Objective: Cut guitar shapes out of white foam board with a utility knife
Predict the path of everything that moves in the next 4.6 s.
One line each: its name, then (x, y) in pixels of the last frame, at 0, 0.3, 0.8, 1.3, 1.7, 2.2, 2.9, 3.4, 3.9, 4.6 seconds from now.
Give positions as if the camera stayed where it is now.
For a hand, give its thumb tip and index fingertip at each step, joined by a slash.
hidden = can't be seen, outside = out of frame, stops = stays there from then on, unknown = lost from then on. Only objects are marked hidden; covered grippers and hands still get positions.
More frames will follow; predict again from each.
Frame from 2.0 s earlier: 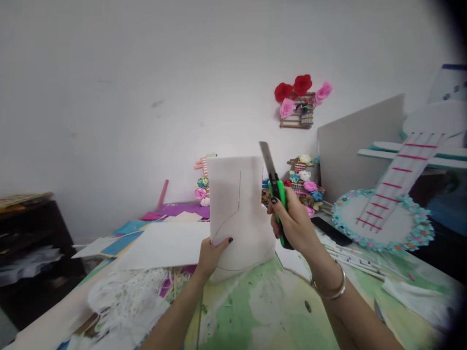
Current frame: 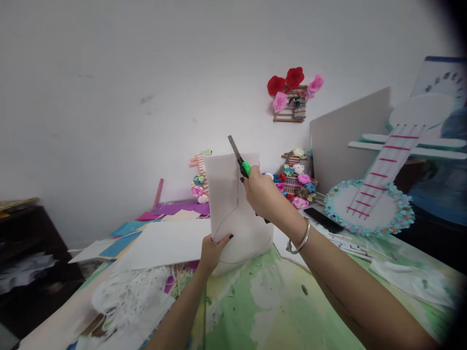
green utility knife: (247, 171) (247, 172) (247, 173) (247, 175) (247, 176) (247, 179) (248, 179) (246, 177) (256, 165) (249, 171)

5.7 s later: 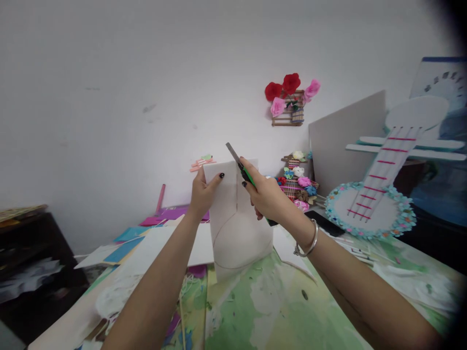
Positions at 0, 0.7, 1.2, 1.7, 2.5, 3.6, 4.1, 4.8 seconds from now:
green utility knife: (247, 177) (245, 177) (243, 176) (244, 178) (244, 183) (244, 190) (244, 195) (245, 199)
right hand: (248, 184)/(243, 159) (247, 182)/(241, 159) (245, 183)/(241, 163) (246, 187)/(241, 165) (246, 192)/(241, 169) (247, 199)/(243, 176) (247, 204)/(242, 181) (248, 208)/(243, 185)

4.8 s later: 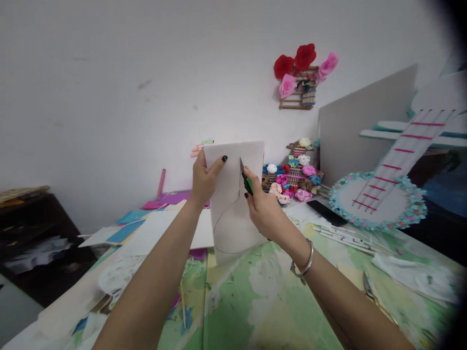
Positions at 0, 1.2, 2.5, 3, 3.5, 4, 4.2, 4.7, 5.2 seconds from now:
green utility knife: (248, 185) (246, 194) (247, 201) (246, 205) (245, 209) (245, 213) stops
right hand: (252, 195)/(246, 169) (250, 203)/(246, 178) (248, 211)/(246, 186) (248, 216)/(245, 191) (248, 220)/(246, 195) (247, 224)/(245, 200) stops

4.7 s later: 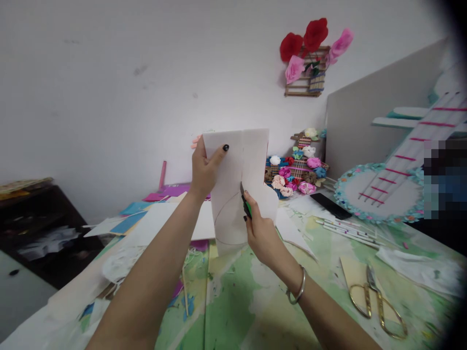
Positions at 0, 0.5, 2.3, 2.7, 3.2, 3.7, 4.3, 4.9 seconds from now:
white foam board with drawn outline: (237, 191) (237, 191) (241, 189) (242, 191) (253, 183) (249, 186) (253, 175) (256, 171)
green utility knife: (247, 208) (247, 208) hidden (292, 141) (292, 152) (276, 181) (255, 219) (262, 220)
left hand: (227, 148)/(222, 141) (227, 148)/(223, 140) (230, 150)/(225, 142) (228, 146)/(224, 141) (229, 211)/(220, 194) (239, 212)/(237, 217) (240, 217)/(237, 230) (240, 219)/(240, 231)

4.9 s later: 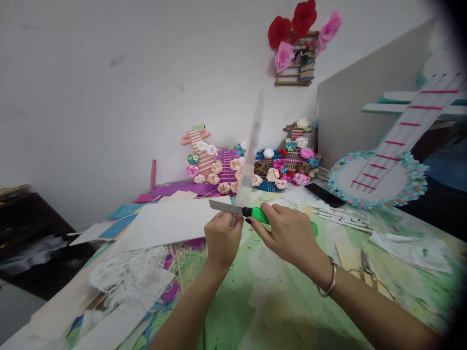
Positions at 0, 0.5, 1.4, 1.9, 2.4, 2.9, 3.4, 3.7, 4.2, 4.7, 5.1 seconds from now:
green utility knife: (258, 214) (258, 213) (259, 213) (267, 214) (266, 216) (262, 213) (260, 210) (259, 208) (260, 208) (259, 206) (256, 205)
right hand: (251, 220)/(267, 220) (250, 219)/(267, 215) (252, 218)/(270, 218) (259, 220)/(277, 219) (257, 221)/(276, 222) (256, 217)/(271, 217) (253, 214)/(270, 215) (251, 212)/(269, 213) (251, 214)/(270, 214) (249, 211)/(268, 210) (247, 210)/(264, 207)

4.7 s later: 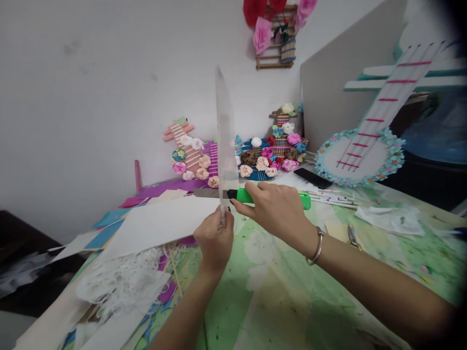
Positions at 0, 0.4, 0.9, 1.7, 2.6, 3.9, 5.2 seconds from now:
white foam board with drawn outline: (227, 151) (225, 151) (211, 160) (202, 168) (202, 167) (196, 172) (194, 175)
green utility knife: (245, 195) (243, 195) (228, 209) (228, 213) (231, 211) (235, 214) (229, 208)
left hand: (227, 212)/(228, 219) (227, 213)/(229, 219) (216, 219)/(214, 232) (208, 221)/(210, 230) (218, 224)/(218, 240) (211, 219)/(211, 234) (219, 225)/(217, 246)
right hand: (236, 202)/(256, 199) (233, 201)/(252, 196) (220, 216)/(239, 211) (221, 221)/(241, 216) (222, 220)/(243, 213) (225, 221)/(246, 216) (218, 215)/(239, 210)

